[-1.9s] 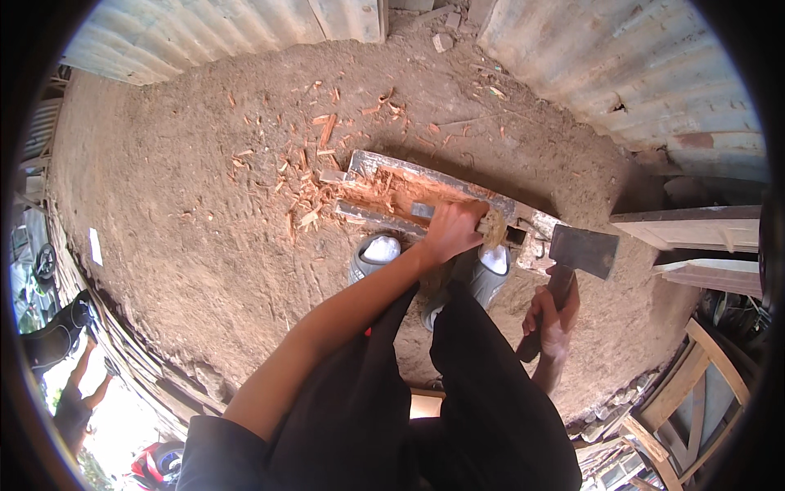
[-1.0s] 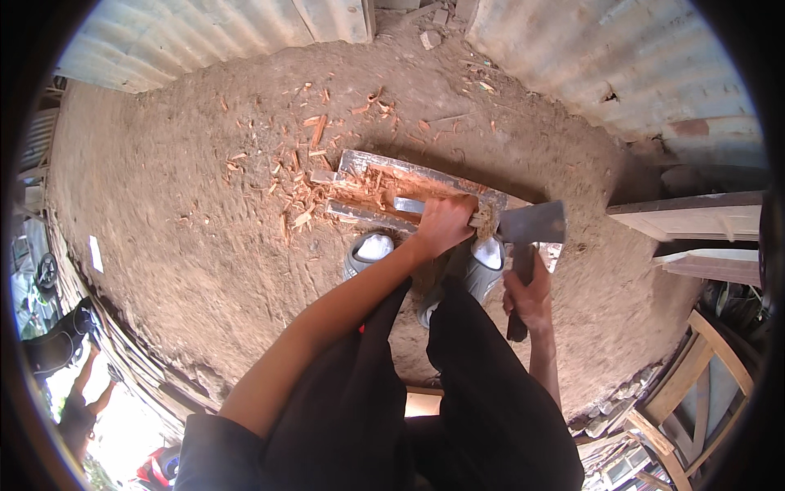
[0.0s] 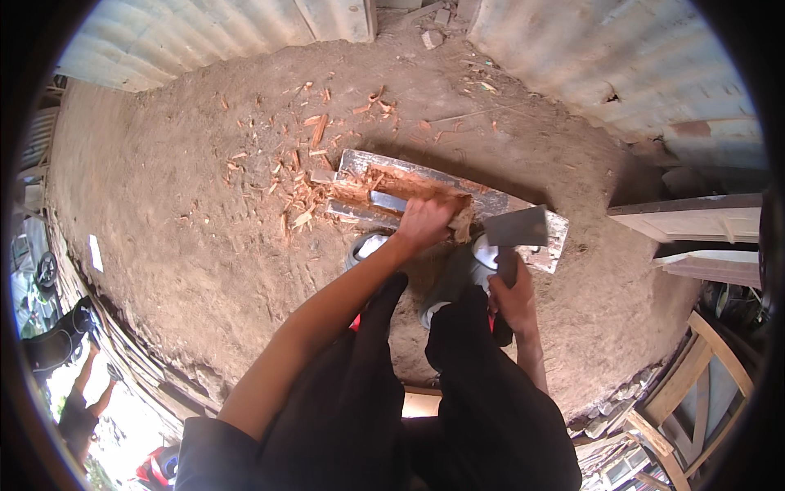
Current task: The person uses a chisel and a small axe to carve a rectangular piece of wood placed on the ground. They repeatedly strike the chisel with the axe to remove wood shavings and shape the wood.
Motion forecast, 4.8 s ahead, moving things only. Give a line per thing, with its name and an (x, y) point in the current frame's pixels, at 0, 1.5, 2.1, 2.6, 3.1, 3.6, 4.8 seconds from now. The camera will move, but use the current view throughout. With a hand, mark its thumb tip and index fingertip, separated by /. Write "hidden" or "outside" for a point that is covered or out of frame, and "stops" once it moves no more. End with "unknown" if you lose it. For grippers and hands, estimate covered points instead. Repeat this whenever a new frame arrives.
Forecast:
small axe: (509, 249) (508, 242) (523, 244) (544, 256) (556, 260) (545, 259) (541, 253)
wooden-handled chisel: (421, 211) (434, 209) (419, 212) (458, 219) (458, 224) (449, 216) (453, 211)
left hand: (451, 222)/(460, 201) (459, 220)/(465, 201) (446, 228)/(445, 214) (483, 232)/(487, 213) (483, 241)/(490, 219) (476, 229)/(477, 211) (477, 222)/(477, 204)
right hand: (494, 275)/(501, 259) (496, 265)/(502, 248) (498, 269)/(503, 251) (521, 280)/(527, 261) (530, 283)/(538, 264) (519, 276)/(528, 258) (517, 268)/(527, 252)

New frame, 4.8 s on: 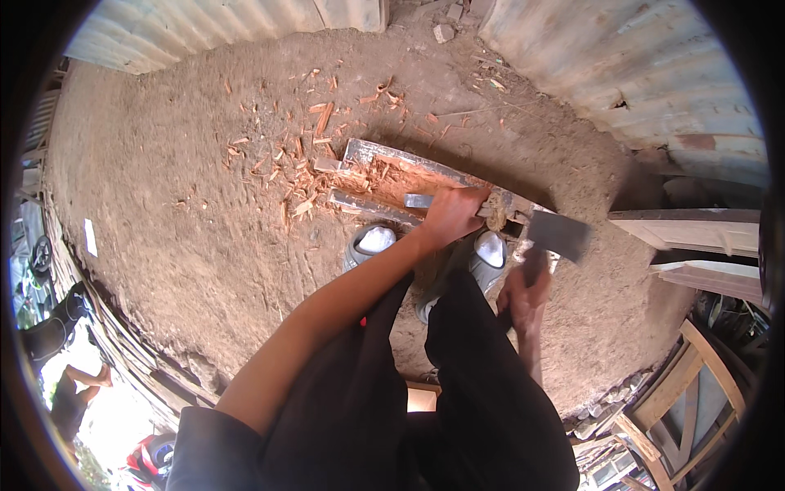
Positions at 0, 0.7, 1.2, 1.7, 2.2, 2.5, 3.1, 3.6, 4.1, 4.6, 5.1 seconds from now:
small axe: (542, 253) (522, 251) (552, 253) (521, 250) (543, 249) (536, 248) (542, 246) (553, 248) (549, 245) (555, 251) (524, 241)
wooden-handled chisel: (455, 206) (447, 210) (448, 208) (442, 210) (441, 204) (436, 206) (444, 213) (444, 209) (433, 202) (444, 208) (448, 210)
left hand: (478, 219)/(480, 200) (473, 220)/(473, 206) (472, 221)/(475, 206) (468, 223)/(470, 208) (467, 219)/(467, 203) (462, 225)/(467, 204) (469, 230)/(478, 213) (468, 220)/(471, 206) (458, 214)/(461, 201) (467, 220)/(471, 203) (473, 221)/(476, 206)
right hand: (518, 267)/(528, 251) (507, 275)/(516, 256) (519, 266)/(526, 252) (505, 275)/(512, 259) (511, 265)/(520, 250) (502, 267)/(508, 252) (518, 268)/(526, 249) (526, 267)/(535, 251) (521, 266)/(529, 249) (530, 273)/(537, 254) (505, 268)/(514, 251)

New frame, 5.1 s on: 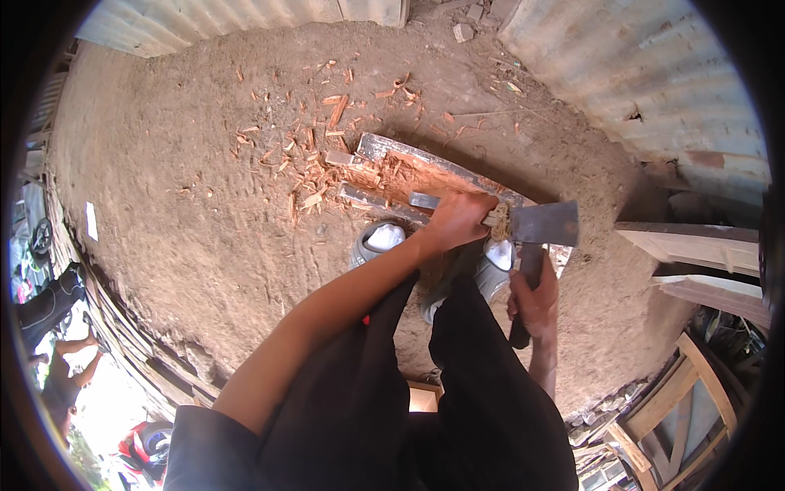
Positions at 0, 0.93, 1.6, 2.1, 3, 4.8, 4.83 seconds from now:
small axe: (535, 247) (524, 247) (518, 248) (556, 250) (521, 240) (556, 279) (559, 278)
wooden-handled chisel: (460, 211) (450, 205) (441, 206) (443, 201) (424, 200) (489, 238) (491, 237)
left hand: (484, 224)/(488, 209) (475, 216)/(476, 203) (471, 218)/(477, 200) (468, 214)/(476, 196) (455, 219)/(458, 204) (517, 257)/(520, 244) (515, 257)/(518, 244)
right hand: (515, 273)/(524, 256) (513, 270)/(523, 253) (509, 272)/(516, 256) (522, 262)/(527, 248) (500, 267)/(504, 254) (538, 288)/(542, 281) (542, 288)/(545, 281)

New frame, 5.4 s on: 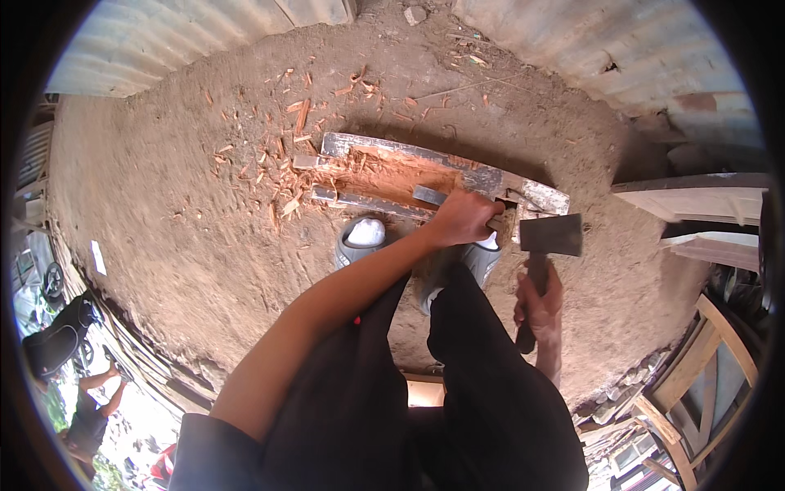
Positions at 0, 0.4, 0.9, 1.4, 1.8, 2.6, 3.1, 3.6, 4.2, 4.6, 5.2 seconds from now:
small axe: (541, 255) (538, 254) (551, 257) (564, 257) (574, 254) (566, 246) (556, 247) (561, 253) (530, 238) (540, 241) (523, 237)
wooden-handled chisel: (461, 210) (456, 202) (450, 204) (475, 197) (474, 194) (463, 194) (477, 194) (457, 185) (455, 184) (454, 188) (444, 184)
left hand: (488, 226)/(493, 213) (481, 217)/(484, 205) (478, 227)/(486, 210) (493, 216)/(502, 201) (496, 209)/(501, 195) (487, 212)/(495, 195) (498, 216)/(509, 196) (485, 205)/(492, 187) (477, 199)/(488, 175) (471, 207)/(485, 187) (465, 202)/(473, 187)
right hand: (527, 273)/(531, 265) (520, 268)/(525, 259) (529, 271)/(534, 262) (548, 263)/(545, 257) (553, 249)/(545, 249) (562, 249)/(548, 242) (554, 253)/(539, 246) (560, 257)/(544, 253) (529, 244)/(522, 240) (527, 247)/(526, 244) (517, 243)/(515, 238)

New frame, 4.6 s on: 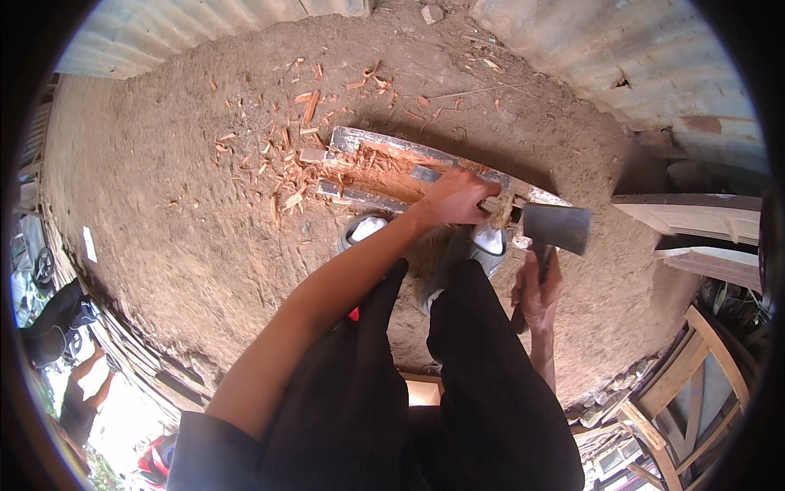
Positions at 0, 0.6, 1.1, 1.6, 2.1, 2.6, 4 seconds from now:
small axe: (545, 248) (528, 243) (548, 252) (513, 235) (553, 260) (534, 249) (543, 247)
wooden-handled chisel: (461, 190) (451, 186) (450, 180) (431, 183) (470, 194) (463, 192) (455, 186)
left hand: (477, 210)/(492, 191) (471, 205)/(480, 190) (467, 196)/(485, 171) (455, 202)/(460, 185) (488, 214)/(495, 198) (482, 213)/(491, 196) (476, 202)/(483, 186)
right hand: (532, 253)/(530, 250) (522, 249)/(519, 244) (525, 247)/(520, 244) (503, 245)/(505, 243) (542, 264)/(534, 255) (532, 257)/(527, 253) (532, 252)/(529, 247)

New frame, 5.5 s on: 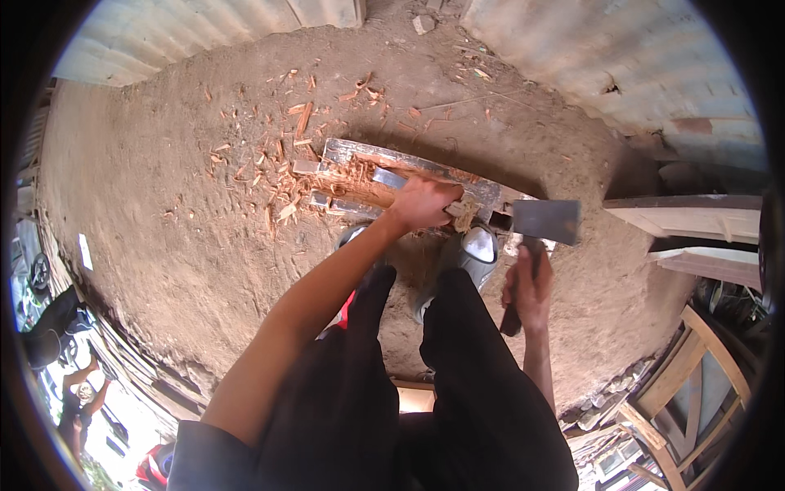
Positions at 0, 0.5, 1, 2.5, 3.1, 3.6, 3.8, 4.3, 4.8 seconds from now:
small axe: (535, 242) (573, 251) (534, 251) (582, 252) (521, 244) (546, 239) (505, 239) (496, 235) (552, 255)
wooden-handled chisel: (423, 195) (452, 197) (451, 194) (423, 185) (442, 188) (437, 190) (431, 189) (419, 192) (456, 206)
left hand: (450, 209)/(452, 195) (469, 212)/(479, 194) (468, 213)/(473, 198) (449, 199)/(454, 183) (459, 200)/(472, 177) (456, 205)/(470, 182) (452, 205)/(460, 188) (444, 211)/(453, 193) (475, 223)/(479, 207)
right hand: (525, 248)/(521, 247) (563, 257)/(549, 248) (518, 256)/(515, 256) (566, 251)/(554, 256) (510, 248)/(503, 256) (533, 241)/(518, 249) (504, 242)/(498, 251) (489, 241)/(486, 254) (543, 257)/(526, 263)

